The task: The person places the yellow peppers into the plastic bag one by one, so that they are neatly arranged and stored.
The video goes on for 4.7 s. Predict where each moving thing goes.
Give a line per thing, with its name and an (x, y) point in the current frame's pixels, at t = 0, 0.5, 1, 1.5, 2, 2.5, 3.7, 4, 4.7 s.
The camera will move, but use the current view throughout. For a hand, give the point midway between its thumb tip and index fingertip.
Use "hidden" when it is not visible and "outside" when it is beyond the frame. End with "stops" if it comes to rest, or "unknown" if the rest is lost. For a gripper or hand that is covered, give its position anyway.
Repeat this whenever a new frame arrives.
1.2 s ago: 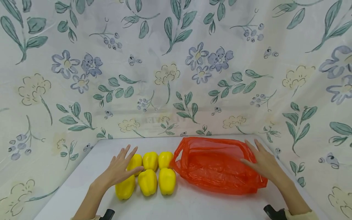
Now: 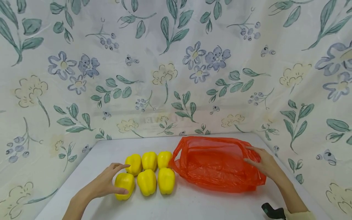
yellow bell pepper: (124, 186) (125, 186) (125, 186) (125, 185) (125, 185) (124, 179) (151, 164) (159, 162) (177, 159)
left hand: (126, 178) (122, 184) (121, 185) (121, 186) (123, 184) (121, 177) (147, 163) (156, 162) (174, 159)

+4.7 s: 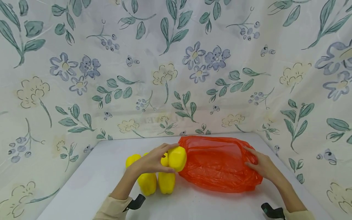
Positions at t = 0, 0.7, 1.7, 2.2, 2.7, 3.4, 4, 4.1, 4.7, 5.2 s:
yellow bell pepper: (177, 159) (189, 153) (213, 157) (218, 159) (221, 159) (226, 159) (232, 157) stops
left hand: (174, 159) (186, 153) (210, 156) (215, 158) (219, 158) (224, 158) (232, 157) stops

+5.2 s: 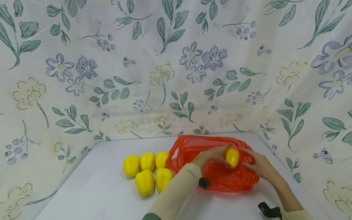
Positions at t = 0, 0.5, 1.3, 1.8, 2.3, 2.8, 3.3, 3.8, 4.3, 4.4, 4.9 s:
yellow bell pepper: (145, 183) (145, 183) (145, 183) (145, 183) (145, 183) (145, 183) (144, 183) (145, 182) (144, 181) (143, 180) (142, 174)
left hand: (230, 156) (230, 157) (185, 151) (154, 161) (143, 169) (143, 177) (144, 180) (145, 181) (144, 180) (143, 179) (140, 172)

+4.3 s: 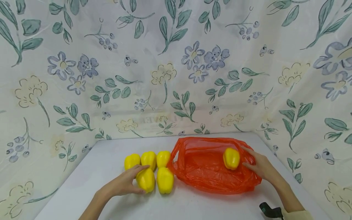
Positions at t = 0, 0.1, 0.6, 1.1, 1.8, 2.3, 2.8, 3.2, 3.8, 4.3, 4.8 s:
yellow bell pepper: (146, 180) (145, 179) (144, 173) (150, 165) (162, 159) (177, 155) (191, 155) (200, 154) (211, 157) (213, 158) (215, 158)
left hand: (145, 179) (144, 178) (141, 171) (146, 166) (158, 160) (173, 155) (188, 155) (197, 153) (209, 157) (212, 158) (213, 158)

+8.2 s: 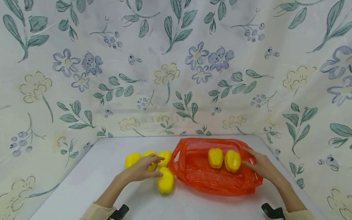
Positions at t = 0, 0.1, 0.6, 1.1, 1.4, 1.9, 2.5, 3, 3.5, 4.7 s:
yellow bell pepper: (166, 181) (166, 181) (166, 181) (165, 181) (166, 181) (165, 179) (162, 170) (163, 159) (172, 154) (199, 159)
left hand: (160, 168) (160, 169) (161, 175) (161, 177) (162, 178) (162, 177) (158, 169) (157, 159) (167, 153) (195, 158)

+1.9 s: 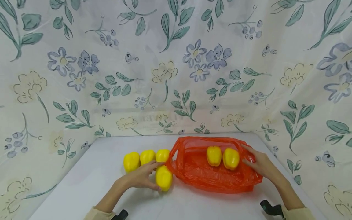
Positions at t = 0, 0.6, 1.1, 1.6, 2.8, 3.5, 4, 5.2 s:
yellow bell pepper: (163, 178) (161, 169) (161, 159) (170, 153) (197, 157) (198, 158) (199, 156) (199, 154)
left hand: (160, 176) (157, 168) (155, 158) (166, 152) (193, 157) (195, 156) (195, 153) (194, 153)

